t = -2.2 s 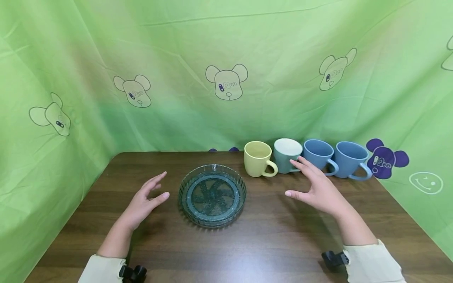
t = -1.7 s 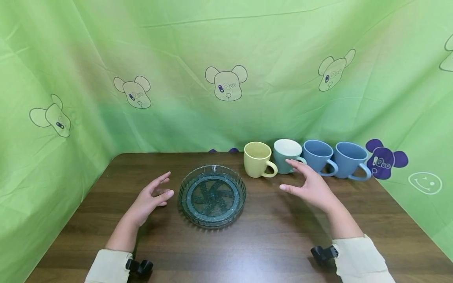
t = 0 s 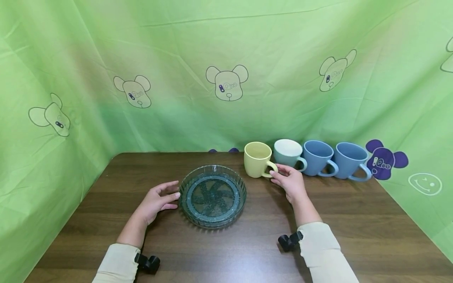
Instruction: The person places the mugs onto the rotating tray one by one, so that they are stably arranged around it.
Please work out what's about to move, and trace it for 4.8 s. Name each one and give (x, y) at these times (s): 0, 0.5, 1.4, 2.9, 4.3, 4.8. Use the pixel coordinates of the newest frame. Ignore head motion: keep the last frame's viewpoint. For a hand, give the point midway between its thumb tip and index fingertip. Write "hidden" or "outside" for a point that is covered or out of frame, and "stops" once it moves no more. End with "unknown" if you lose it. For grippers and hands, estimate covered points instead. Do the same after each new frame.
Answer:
yellow mug: (258, 160) (258, 159) (259, 159) (255, 153) (236, 158) (228, 161)
right hand: (284, 169) (284, 168) (287, 168) (286, 162) (268, 165) (259, 167)

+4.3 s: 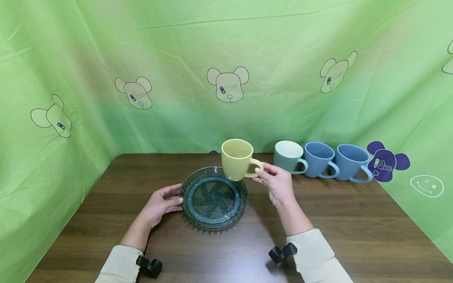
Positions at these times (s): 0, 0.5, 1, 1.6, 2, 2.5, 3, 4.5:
yellow mug: (237, 159) (228, 162) (223, 162) (217, 162) (214, 165) (213, 166) (215, 167) (211, 168)
left hand: (194, 193) (194, 193) (194, 192) (194, 193) (194, 192) (195, 193) (195, 193) (201, 176)
right hand: (269, 167) (260, 168) (256, 168) (250, 167) (247, 168) (247, 167) (248, 165) (258, 169)

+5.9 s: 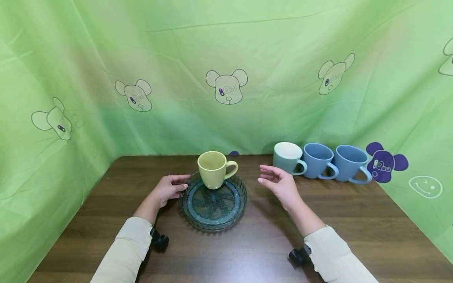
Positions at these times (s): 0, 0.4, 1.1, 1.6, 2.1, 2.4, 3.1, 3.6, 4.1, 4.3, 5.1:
right hand: (272, 173) (280, 172) (297, 170) (310, 168) (317, 168) (317, 168) (312, 167) stops

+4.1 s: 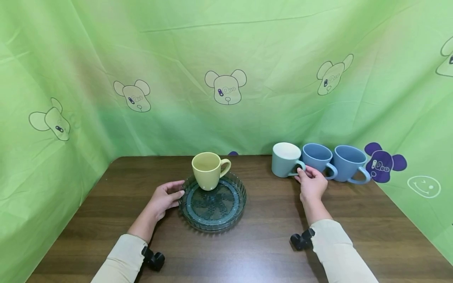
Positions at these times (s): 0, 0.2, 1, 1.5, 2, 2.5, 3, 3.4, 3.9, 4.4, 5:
teal mug with white interior: (286, 160) (286, 160) (283, 161) (279, 162) (275, 163) (271, 164) (266, 165) (262, 166) (255, 167) (247, 168) (238, 169)
right hand: (311, 167) (311, 167) (311, 168) (308, 169) (305, 170) (302, 171) (298, 172) (294, 173) (287, 174) (279, 173) (270, 174)

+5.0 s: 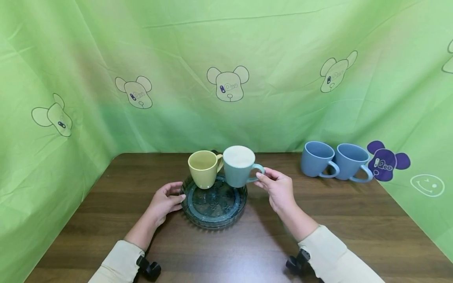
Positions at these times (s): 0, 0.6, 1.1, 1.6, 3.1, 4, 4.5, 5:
teal mug with white interior: (239, 166) (232, 170) (231, 174) (230, 174) (227, 172) stops
left hand: (196, 190) (196, 189) (196, 190) (196, 190) (197, 180) (196, 184) (195, 186) (195, 188)
right hand: (270, 172) (263, 175) (261, 178) (260, 178) (270, 176) (289, 175) (301, 174) (310, 173)

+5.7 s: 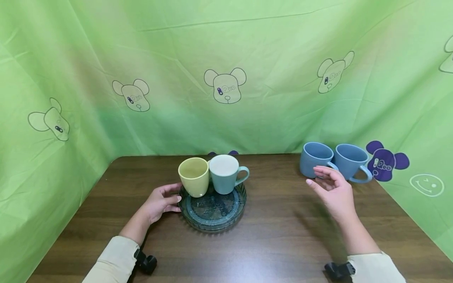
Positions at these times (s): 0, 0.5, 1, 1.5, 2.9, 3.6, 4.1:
right hand: (322, 175) (332, 173) (339, 171) (344, 170) stops

